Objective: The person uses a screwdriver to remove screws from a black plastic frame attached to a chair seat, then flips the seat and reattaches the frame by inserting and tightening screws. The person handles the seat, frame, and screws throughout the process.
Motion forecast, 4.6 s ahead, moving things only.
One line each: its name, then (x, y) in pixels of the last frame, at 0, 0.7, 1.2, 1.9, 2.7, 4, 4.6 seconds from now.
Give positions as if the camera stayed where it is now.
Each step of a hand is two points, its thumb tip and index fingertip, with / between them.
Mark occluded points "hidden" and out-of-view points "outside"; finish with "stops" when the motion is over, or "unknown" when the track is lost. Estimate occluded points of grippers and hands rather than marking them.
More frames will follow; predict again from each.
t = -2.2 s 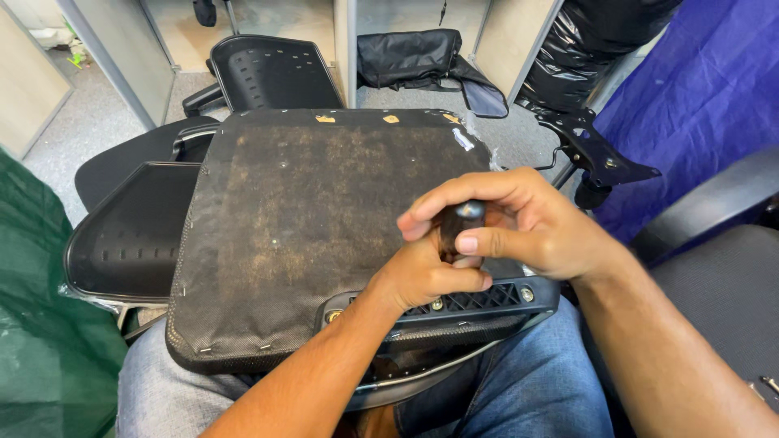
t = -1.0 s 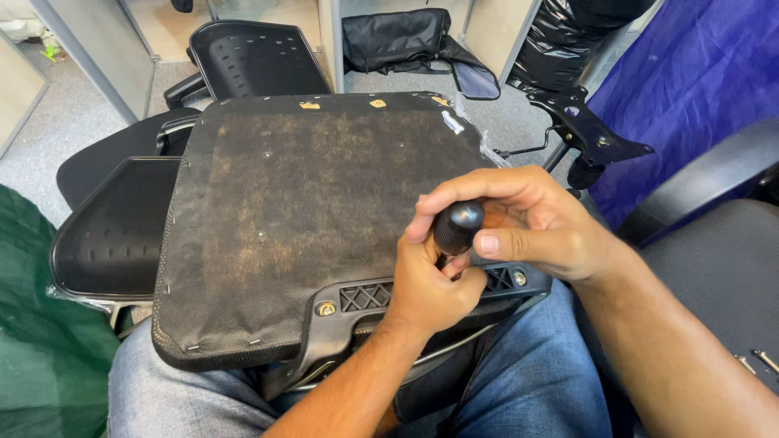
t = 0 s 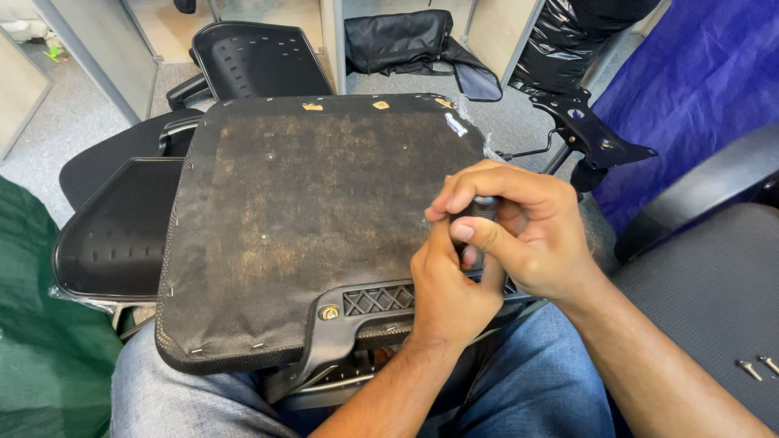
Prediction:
black-handled screwdriver: (466, 225) (486, 228) (481, 228) (495, 243) (471, 221) (475, 206) (477, 202)
left hand: (499, 242)/(473, 222) (496, 269)/(486, 253) (510, 270)/(475, 229) (496, 276)/(494, 259) (475, 261)/(476, 248) (485, 232)/(490, 224) (503, 242)/(491, 228)
right hand: (460, 225)/(456, 205) (507, 244)/(462, 220) (488, 233)/(480, 213) (506, 261)/(483, 235) (478, 210)/(476, 181) (481, 193)/(475, 158) (460, 194)/(476, 160)

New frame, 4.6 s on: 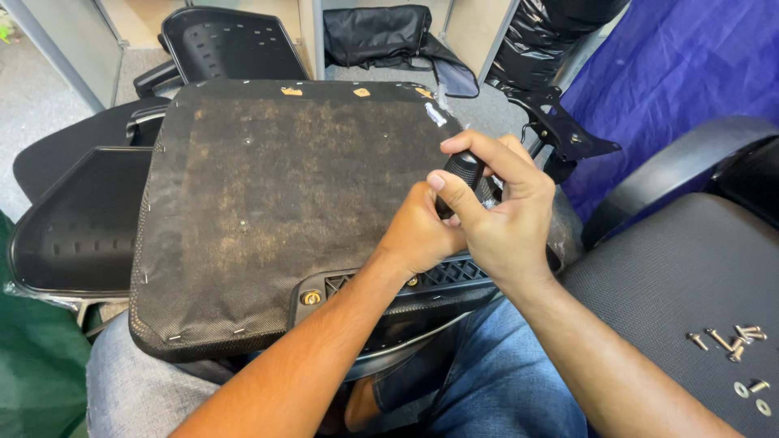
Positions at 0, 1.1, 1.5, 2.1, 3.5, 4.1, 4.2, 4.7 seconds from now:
black-handled screwdriver: (453, 189) (476, 199) (489, 212) (475, 223) (449, 222) (471, 229) (509, 246) (695, 245)
left hand: (477, 229)/(466, 215) (450, 235)/(443, 208) (453, 238)/(444, 204) (444, 244)/(445, 213) (426, 239)/(432, 220) (438, 227)/(447, 200) (443, 231)/(451, 188) (375, 243)/(373, 211)
right hand: (436, 180)/(451, 147) (450, 202)/(448, 160) (449, 195)/(461, 149) (458, 202)/(440, 171) (427, 201)/(425, 153) (438, 174)/(450, 113) (466, 156)/(481, 95) (726, 174)/(726, 161)

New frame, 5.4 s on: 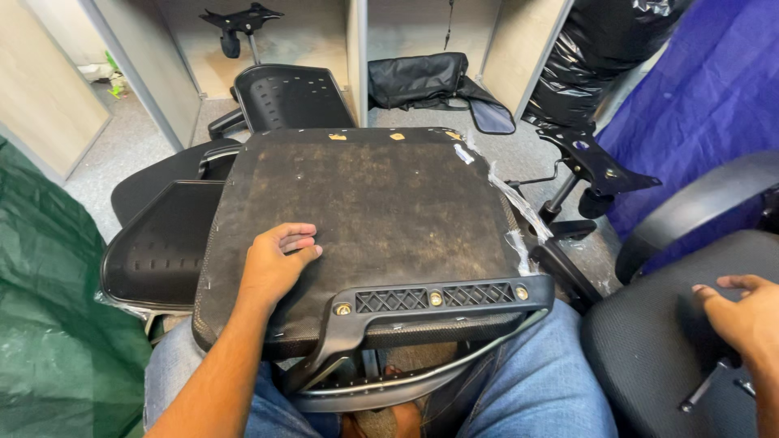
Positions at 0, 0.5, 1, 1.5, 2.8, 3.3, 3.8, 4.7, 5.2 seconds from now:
black-handled screwdriver: (721, 365) (715, 344) stops
black chair seat with plastic armrest frame: (360, 229) (359, 221) (353, 220) (360, 240) (350, 236) (338, 225) (345, 215) (361, 239) (383, 268)
left hand: (318, 249)/(313, 229) (263, 247)/(243, 229) (273, 268)/(243, 241) (346, 341)/(299, 293) (318, 251)/(285, 182) (270, 187)/(221, 196) (251, 223)/(231, 243) (262, 256)/(242, 275) (286, 334)/(267, 350)
right hand: (700, 287)/(726, 279) (471, 288)/(497, 259) (462, 271)/(472, 243) (480, 253)/(484, 223) (455, 259)/(496, 248) (447, 254)/(454, 258) (453, 220)/(464, 207) (463, 216)/(490, 187) (359, 203)/(372, 170)

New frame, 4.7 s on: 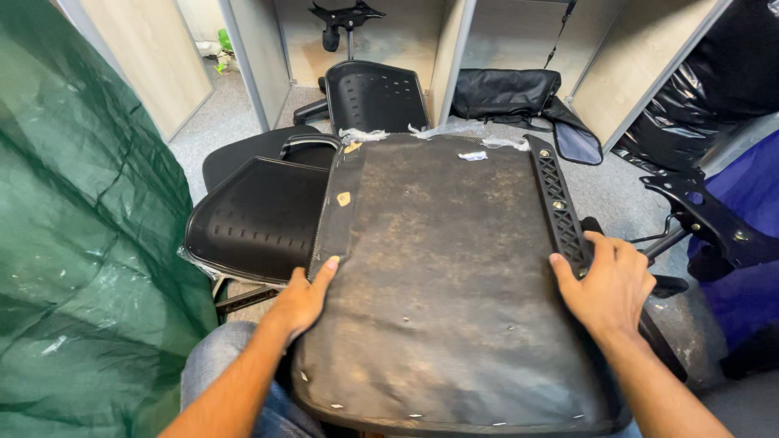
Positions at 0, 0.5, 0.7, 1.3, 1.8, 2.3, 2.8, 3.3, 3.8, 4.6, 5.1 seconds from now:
black chair seat with plastic armrest frame: (448, 270) (467, 308) (472, 310) (464, 285) (446, 294) (450, 284) (455, 276) (435, 276) (450, 280) (471, 291) (432, 262)
left hand: (332, 261)/(306, 274) (345, 349)/(319, 357) (346, 363)/(321, 374) (346, 257)/(298, 261) (391, 173)/(361, 171) (361, 185)/(327, 183) (336, 213)/(321, 200) (341, 187)/(310, 157) (331, 245)/(291, 254) (344, 279)/(346, 284) (330, 172)/(330, 182)
right hand: (555, 262)/(592, 236) (440, 225)/(456, 192) (423, 188)/(446, 154) (507, 336)/(519, 298) outside (589, 382)/(592, 371) (601, 328)/(590, 346) (533, 377)/(533, 376) (621, 335)/(586, 339) (635, 342)/(609, 350) (566, 363)/(571, 347)

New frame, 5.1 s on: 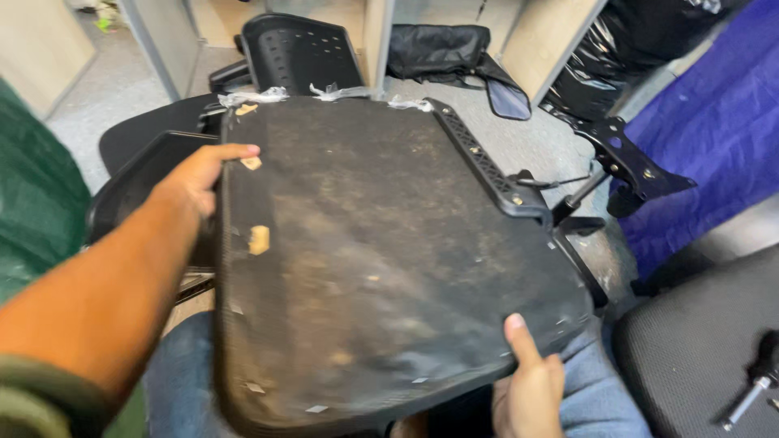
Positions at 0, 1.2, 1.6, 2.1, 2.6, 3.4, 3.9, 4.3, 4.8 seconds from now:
black chair seat with plastic armrest frame: (377, 237) (372, 236) (386, 255) (386, 255) (371, 250) (391, 259) (380, 250) (368, 254) (374, 257)
left hand: (255, 149)/(257, 160) (250, 227)/(262, 232) (280, 313)/(305, 307) (264, 294)/(283, 288) (248, 227)/(269, 237) (293, 333)/(319, 324) (240, 267)/(262, 268) (238, 229)/(261, 233) (235, 260)/(265, 262)
right hand: (511, 320)/(514, 304) (504, 217)/(511, 219) (497, 180)/(532, 182) (507, 194)/(538, 204) (515, 269)/(557, 293) (501, 192)/(524, 196) (519, 220)/(542, 249) (523, 298)/(543, 316) (527, 259)/(550, 251)

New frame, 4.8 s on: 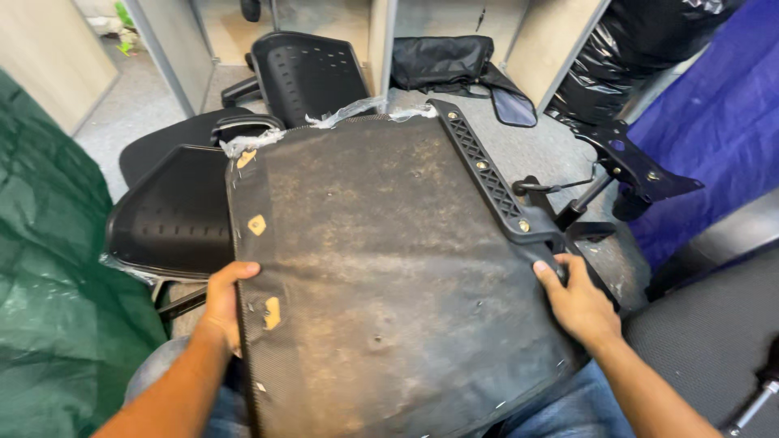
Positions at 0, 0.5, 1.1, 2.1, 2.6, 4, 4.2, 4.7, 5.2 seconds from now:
black chair seat with plastic armrest frame: (387, 265) (410, 252) (404, 255) (389, 267) (381, 260) (378, 255) (376, 267) (375, 266) (386, 261)
left hand: (254, 267)/(282, 270) (351, 341)/(377, 328) (312, 333)/(281, 303) (238, 244)/(258, 242) (220, 265)/(220, 253) (249, 267)/(198, 261) (262, 274)/(185, 259) (243, 299)/(173, 289) (197, 377)/(169, 351)
right hand: (541, 267)/(565, 259) (529, 240)/(567, 218) (553, 301)/(540, 294) (558, 303)/(527, 301) (554, 273)/(535, 267) (563, 318)/(591, 294) (614, 364)/(632, 328) (767, 398)/outside outside

